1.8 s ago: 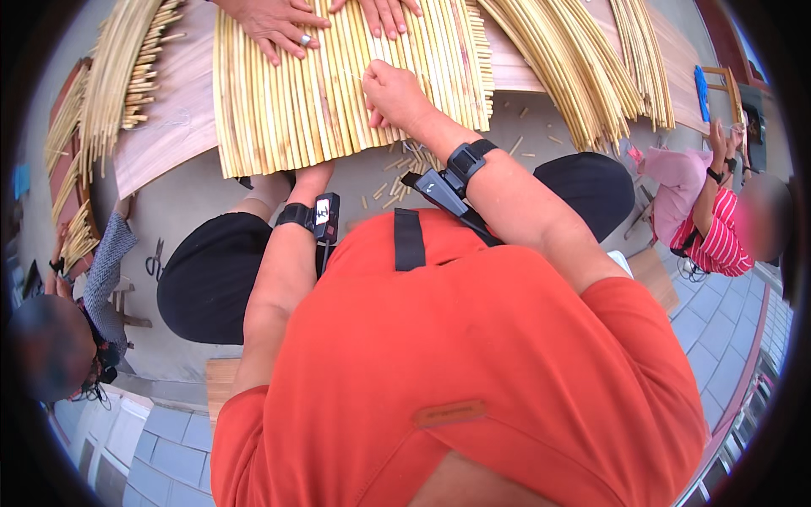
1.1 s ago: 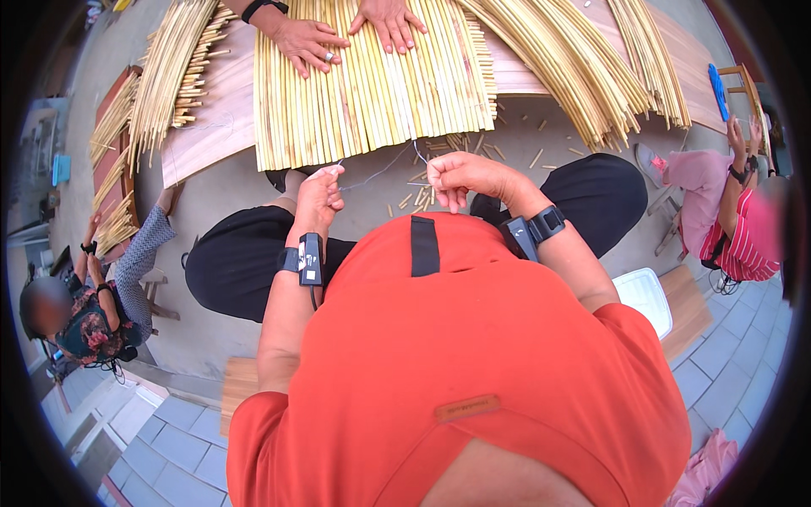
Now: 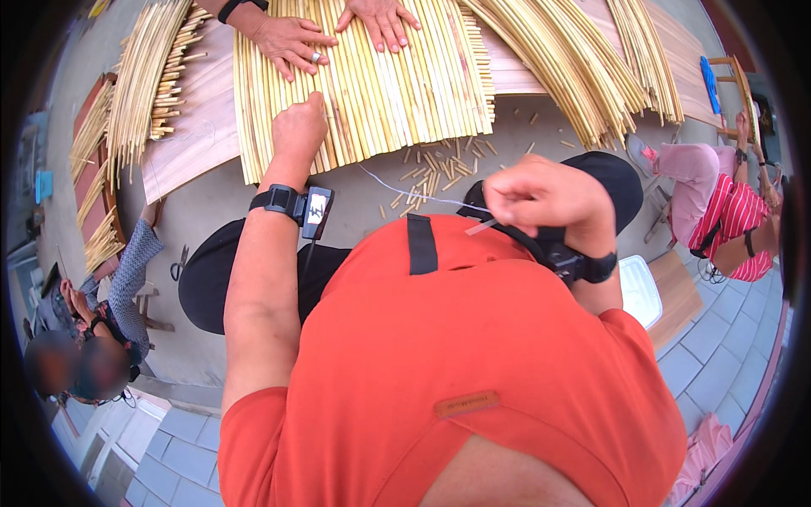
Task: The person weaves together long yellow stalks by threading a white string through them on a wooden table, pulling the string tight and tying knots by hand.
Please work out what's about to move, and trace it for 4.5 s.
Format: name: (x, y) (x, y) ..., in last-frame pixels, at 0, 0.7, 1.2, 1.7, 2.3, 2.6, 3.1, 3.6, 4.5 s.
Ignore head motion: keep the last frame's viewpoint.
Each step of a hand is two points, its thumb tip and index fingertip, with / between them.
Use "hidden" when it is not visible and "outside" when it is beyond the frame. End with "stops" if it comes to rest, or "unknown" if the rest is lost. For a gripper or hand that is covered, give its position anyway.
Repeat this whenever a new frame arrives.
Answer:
white string: (418, 195) (488, 213) (571, 133) (533, 202) (319, 25) (343, 29) (338, 104) (337, 113) (327, 104)
left hand: (315, 108)/(314, 110) (264, 161)/(269, 166) (264, 111)/(271, 64) (234, 65)/(244, 59) outside (241, 115)/(237, 133) (282, 152)/(310, 147) (310, 147)/(309, 138) (314, 145)/(304, 135)
right hand: (508, 221)/(521, 222) (761, 334)/(754, 338) (697, 210)/(695, 206) (632, 272)/(628, 266) (761, 194)/(759, 189) (574, 35)/(565, 34) (350, 114)/(347, 111) (340, 115)/(334, 116) (331, 112)/(328, 115)

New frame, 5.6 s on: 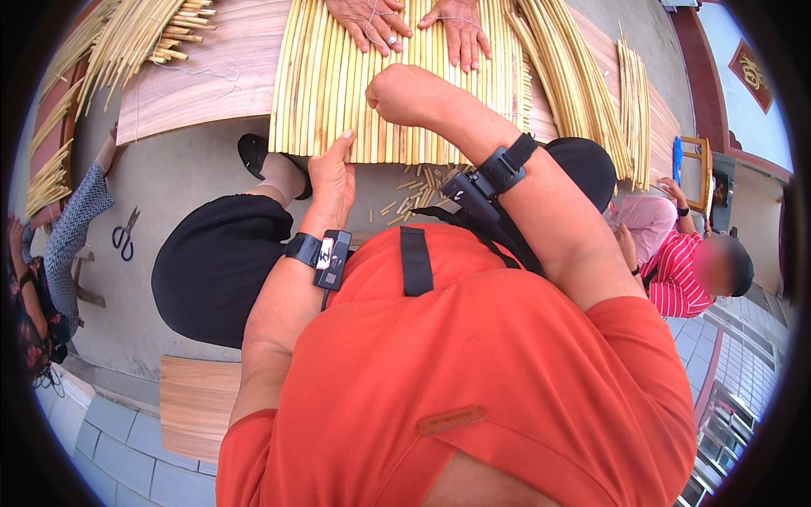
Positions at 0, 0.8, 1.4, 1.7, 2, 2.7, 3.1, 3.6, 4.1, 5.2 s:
white string: (380, 70) (383, 66) (385, 68) (388, 74) (394, 95) (397, 114) stops
left hand: (351, 133)/(337, 120) (349, 134)/(335, 120) (348, 133)/(335, 120) (346, 132)/(337, 121) (346, 129)/(342, 123) (340, 124)/(332, 111) (339, 128)/(331, 117) (339, 166)/(322, 150) (328, 171)/(321, 153) (332, 141)/(326, 131)
right hand: (389, 100)/(385, 103) (380, 110)/(380, 109) (370, 119)/(370, 116) (361, 130)/(355, 115) (365, 141)/(353, 113) (395, 152)/(384, 150) (365, 219)/(363, 219) (374, 280)/(368, 278) (305, 213)/(303, 223) (355, 133)/(338, 119)

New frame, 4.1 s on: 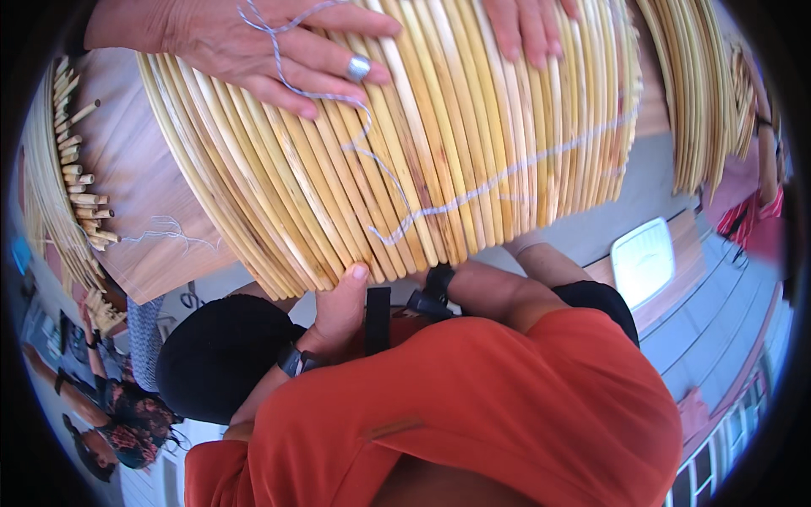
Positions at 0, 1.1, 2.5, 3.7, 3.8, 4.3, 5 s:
white string: (416, 213) (413, 197) (437, 167) (341, 258) (332, 295) (359, 349) (336, 354)
left hand: (358, 263)/(340, 222) (345, 243)/(331, 204) (359, 235)/(363, 232) (318, 247)/(322, 246) (317, 271)/(325, 269) (329, 263)/(337, 238) (312, 241)/(319, 245)
right hand: (353, 270)/(355, 270) (370, 179)/(338, 180) (613, 296)/(609, 300) (395, 272)/(398, 270) (355, 286)/(357, 286) (362, 322)/(362, 322) (368, 311)/(366, 303)

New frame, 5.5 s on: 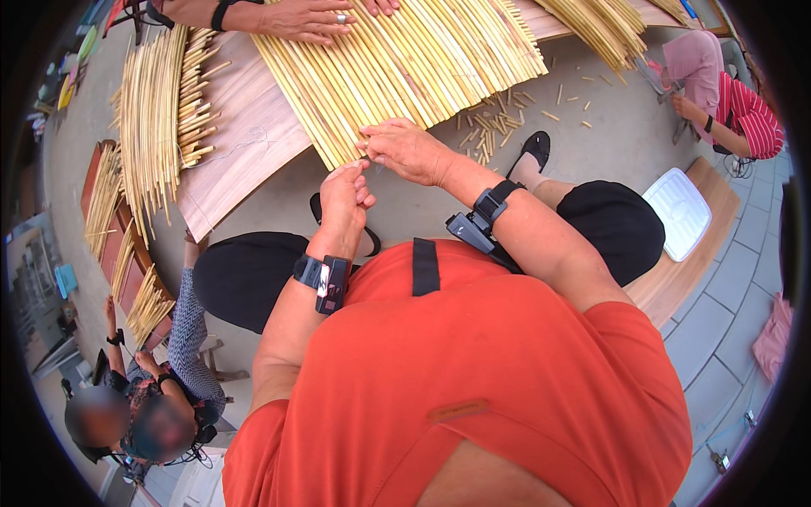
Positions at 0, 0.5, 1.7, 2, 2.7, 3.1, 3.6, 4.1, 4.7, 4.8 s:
white string: (365, 155) (356, 148) (348, 243) (369, 44) (405, 89) (399, 82) (402, 84) (378, 74) stops
left hand: (358, 162)/(365, 164) (354, 153)/(352, 156) (277, 159)/(287, 147) (221, 45)/(214, 43) (339, 133)/(350, 133) (329, 137)/(339, 130) (343, 134)/(350, 136) (336, 135)/(345, 137) (342, 136)/(347, 137) (344, 135)/(348, 137)
right hand: (378, 157)/(379, 156) (374, 151)/(370, 148) (482, 293)/(474, 290) (689, 17)/(685, 17) (351, 106)/(352, 110) (349, 111)/(350, 114) (356, 100)/(357, 103) (317, 83)/(319, 88) (317, 99)/(320, 104) (317, 99)/(320, 104)

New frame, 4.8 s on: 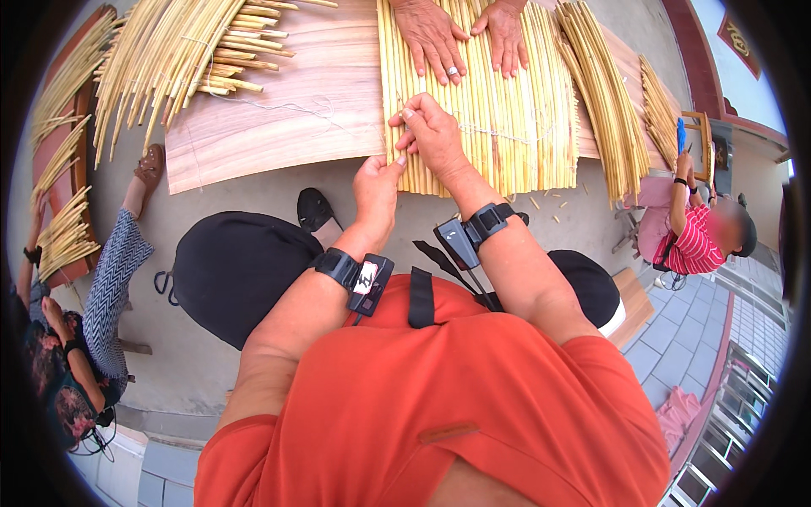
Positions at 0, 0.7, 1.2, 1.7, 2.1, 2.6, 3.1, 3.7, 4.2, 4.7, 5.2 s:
white string: (479, 129) (489, 131) (478, 130) (497, 133) (480, 115) (477, 109) (475, 110) (487, 118) (507, 132) (500, 131) (499, 131)
left hand: (402, 156)/(400, 159) (390, 152)/(400, 152) (386, 150)/(397, 155) (383, 149)/(392, 147) (367, 156)/(381, 153) (405, 157)/(405, 165) (402, 157)/(400, 165) (398, 159)/(402, 161) stops
right hand: (407, 110)/(404, 116) (429, 98)/(427, 103) (400, 120)/(397, 119) (382, 118)/(383, 114) (371, 105)/(369, 95) (408, 87)/(407, 84) (396, 114)/(396, 112) (407, 102)/(406, 99) (436, 146)/(441, 146) (427, 156)/(424, 157) (423, 154)/(424, 157)

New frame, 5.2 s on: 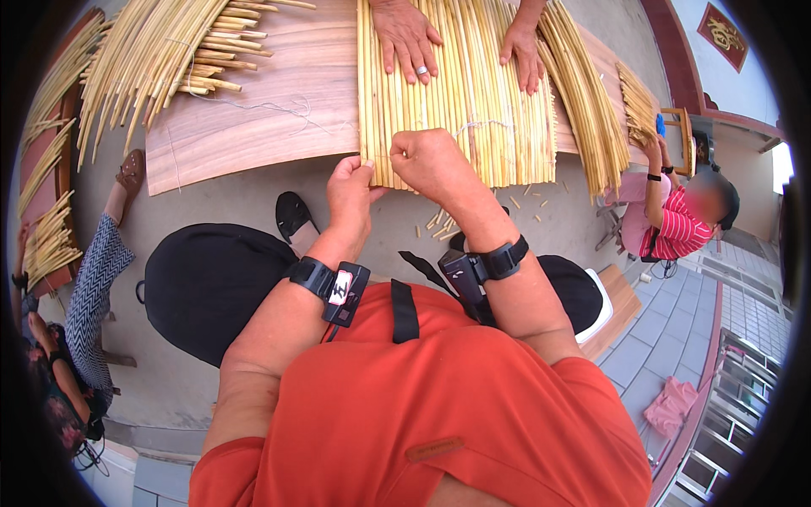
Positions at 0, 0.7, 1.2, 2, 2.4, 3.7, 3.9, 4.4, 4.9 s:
right hand: (399, 149)/(401, 153) (393, 145)/(393, 148) (392, 146)/(391, 148) (389, 147)/(389, 146) (387, 149)/(387, 148) (376, 168)/(381, 152) (378, 165)/(382, 150) (375, 170)/(378, 156) (371, 168)/(373, 159)

